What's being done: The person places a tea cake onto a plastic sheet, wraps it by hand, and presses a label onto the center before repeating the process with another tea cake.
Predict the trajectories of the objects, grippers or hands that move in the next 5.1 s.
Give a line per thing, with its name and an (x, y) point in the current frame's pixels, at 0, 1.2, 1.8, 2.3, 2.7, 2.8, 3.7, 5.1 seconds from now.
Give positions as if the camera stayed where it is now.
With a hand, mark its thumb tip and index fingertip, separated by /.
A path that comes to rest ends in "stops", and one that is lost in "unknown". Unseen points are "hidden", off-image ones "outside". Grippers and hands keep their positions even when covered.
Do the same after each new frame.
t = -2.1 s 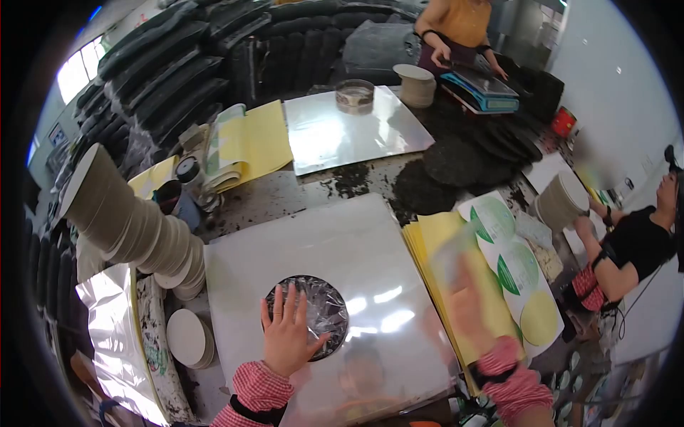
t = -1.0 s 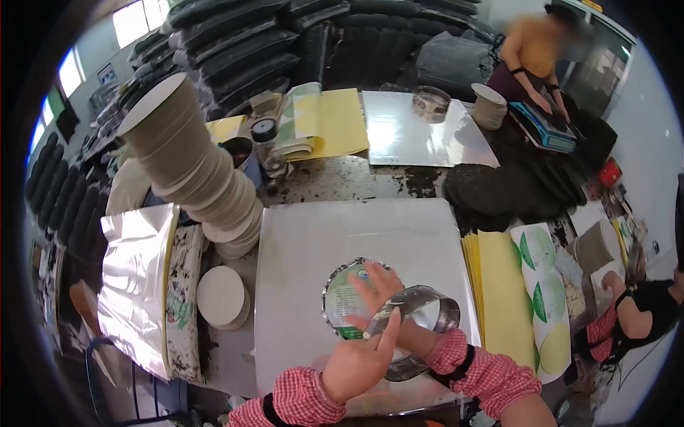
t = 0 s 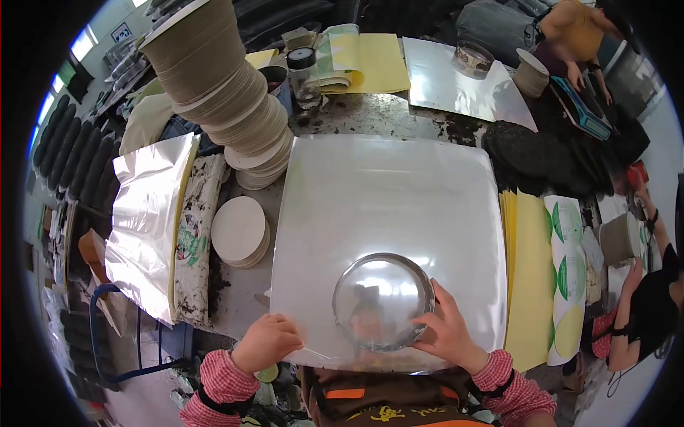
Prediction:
metal ring mold: (384, 302) (398, 240) stops
dark round tea cake: (516, 149) (516, 149) (526, 151) (513, 134) (395, 240) (394, 236) (395, 242) (397, 244)
white cardboard disc: (238, 228) (239, 227) (392, 234) (387, 241) hidden hidden hidden hidden
left hand: (298, 353)/(299, 343) (261, 262)/(234, 231) (361, 276)/(374, 251) (409, 267)/(418, 227) (352, 210)/(361, 188) (365, 230)/(365, 200) (366, 277)/(379, 210) (287, 291)/(282, 280)
right hand: (409, 344)/(414, 319) (441, 388)/(431, 375) (540, 176)/(542, 155) (523, 176)/(516, 165) (439, 274)/(423, 247) (433, 274)/(416, 246) (375, 277)/(381, 215) (502, 178)/(496, 179)

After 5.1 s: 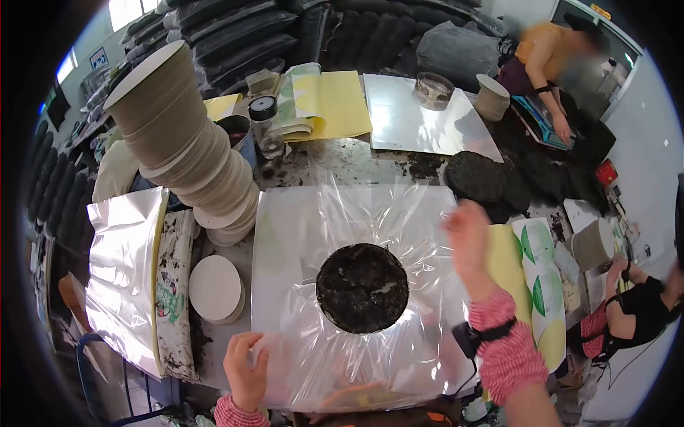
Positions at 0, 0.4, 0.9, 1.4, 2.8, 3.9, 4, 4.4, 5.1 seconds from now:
metal ring mold: (362, 289) (362, 289) (362, 289) (362, 289) (362, 289) (438, 334) (425, 341) (347, 357) (353, 342)
dark round tea cake: (362, 288) (362, 288) (362, 288) (362, 288) (362, 288) (374, 297) (371, 298) hidden hidden
round green label: (546, 290) (546, 290) (546, 290) (546, 290) (440, 298) (378, 300) (372, 301) hidden hidden
clear plastic sheet: (363, 290) (363, 290) (369, 263) (375, 270) (370, 300) (374, 297) (371, 298) hidden hidden
left hand: (268, 349)/(262, 338) (258, 327)/(263, 317) (370, 316)/(354, 289) (391, 295)/(369, 261) (390, 315)/(394, 286) (407, 348)/(418, 315) (399, 359)/(407, 322) (305, 378)/(302, 364) (280, 397)/(275, 389)
right hand: (465, 220)/(460, 221) (511, 285)/(509, 270) (391, 298)/(412, 250) (409, 260)/(400, 243) (449, 325)/(462, 287) (372, 325)/(372, 278) (369, 313)/(386, 265) (339, 378)/(327, 358) (380, 379)/(391, 365)

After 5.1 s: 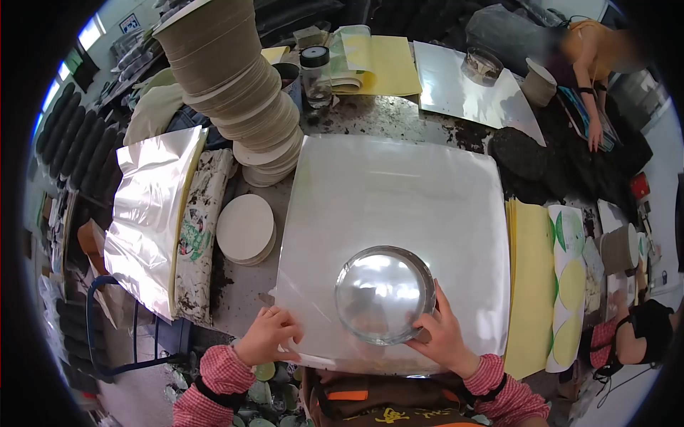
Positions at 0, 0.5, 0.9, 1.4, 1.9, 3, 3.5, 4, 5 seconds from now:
metal ring mold: (385, 295) (366, 294) (403, 248) stops
dark round tea cake: (518, 154) (518, 154) (518, 154) (518, 153) (504, 138) (400, 242) (407, 247) (401, 242) (406, 249)
clear plastic sheet: (395, 248) (392, 251) (402, 246) (402, 246) (402, 246) (402, 246) (402, 246) (402, 246) (420, 240)
white cardboard disc: (245, 226) (245, 226) (245, 223) (388, 232) (398, 246) hidden hidden hidden hidden
left hand: (296, 347)/(293, 338) (301, 331)/(303, 323) (260, 256)/(244, 227) (369, 281)/(389, 250) (416, 277)/(430, 237) (372, 235)/(366, 202) (385, 252)/(391, 213) (396, 262)/(393, 244) (394, 278)/(382, 256)
right hand: (404, 340)/(418, 326) (396, 338)/(399, 303) (445, 392)/(439, 383) (524, 176)/(520, 154) (528, 172)/(524, 155) (401, 247)/(405, 233) (388, 283)/(392, 224) (397, 263)/(395, 236) (451, 270)/(456, 238)

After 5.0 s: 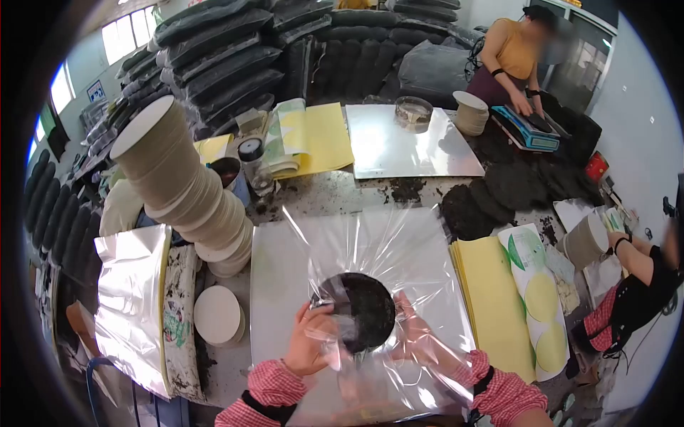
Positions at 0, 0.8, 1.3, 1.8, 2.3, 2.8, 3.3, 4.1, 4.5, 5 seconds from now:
metal ring mold: (353, 314) (353, 314) (353, 314) (353, 314) (353, 314) (353, 314) (353, 314) (406, 331) (357, 380) (353, 372)
dark round tea cake: (353, 313) (353, 313) (353, 313) (353, 313) (353, 313) (353, 313) (353, 313) (349, 311) outside hidden
round green label: (526, 250) (526, 250) (526, 250) (526, 250) (522, 248) (523, 244) (359, 312) (346, 311) outside hidden
clear plastic sheet: (369, 304) (352, 298) (355, 315) (355, 316) (355, 318) (356, 317) (354, 316) (349, 311) outside hidden
left hand: (346, 344)/(332, 327) (362, 314)/(339, 280) (366, 324)/(353, 292) (375, 332)/(362, 291) (376, 332)/(362, 291) (377, 332)/(361, 291) (373, 337)/(373, 308) (374, 349)/(378, 319) (335, 395)/(324, 371) (283, 415)/(276, 409)
right hand: (392, 330)/(401, 296) (362, 310)/(353, 293) (352, 309)/(354, 305) (392, 305)/(393, 303) (516, 256)/(522, 257) (530, 235)/(533, 240) (372, 350)/(378, 310) (344, 342)/(344, 300) (324, 397)/(308, 377) (382, 402)/(379, 374)

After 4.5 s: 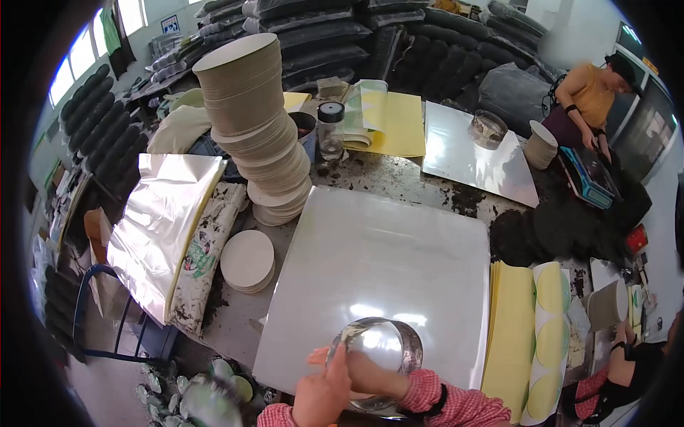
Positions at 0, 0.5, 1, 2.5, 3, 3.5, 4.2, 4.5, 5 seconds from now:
metal ring mold: (374, 363) (367, 355) (369, 345) (388, 297) stops
dark round tea cake: hidden hidden hidden (518, 234) (518, 234) (534, 236) (507, 229) (394, 295) (386, 293)
white cardboard disc: (247, 258) (247, 258) (247, 258) (247, 258) (248, 258) (396, 288) (386, 298) hidden hidden
left hand: (345, 371)/(345, 344) (279, 377)/(274, 369) (278, 374)/(276, 364) (290, 371)/(300, 359) (248, 283)/(240, 255) (361, 314)/(376, 303) (404, 318)/(413, 287) (352, 261)/(365, 244) (363, 279)/(368, 262)
right hand: (327, 372)/(320, 347) (383, 393)/(391, 364) (382, 387)/(395, 372) (385, 364)/(407, 338) (504, 293)/(510, 279) (519, 247)/(530, 244) (522, 259)/(522, 250) (416, 338)/(408, 323) (389, 319)/(398, 300)

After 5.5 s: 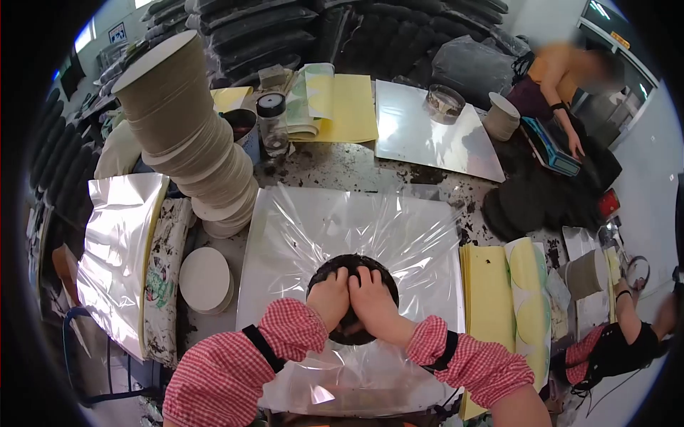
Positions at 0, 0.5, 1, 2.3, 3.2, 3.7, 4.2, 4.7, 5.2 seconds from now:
round green label: hidden hidden hidden hidden (540, 366) (543, 365) (563, 327) (362, 305) (348, 302)
left hand: (337, 317)/(341, 284) (283, 301)/(270, 279) (324, 350)/(324, 309) (360, 318)/(364, 278) (365, 321)/(365, 274) unknown
right hand: (351, 324)/(354, 287) (449, 306)/(461, 288) (400, 340)/(416, 299) (357, 313)/(356, 303) (510, 355)/(519, 354) (524, 372)/(531, 367) (545, 345)/(557, 336) (363, 344)/(372, 285) (324, 319)/(329, 275)

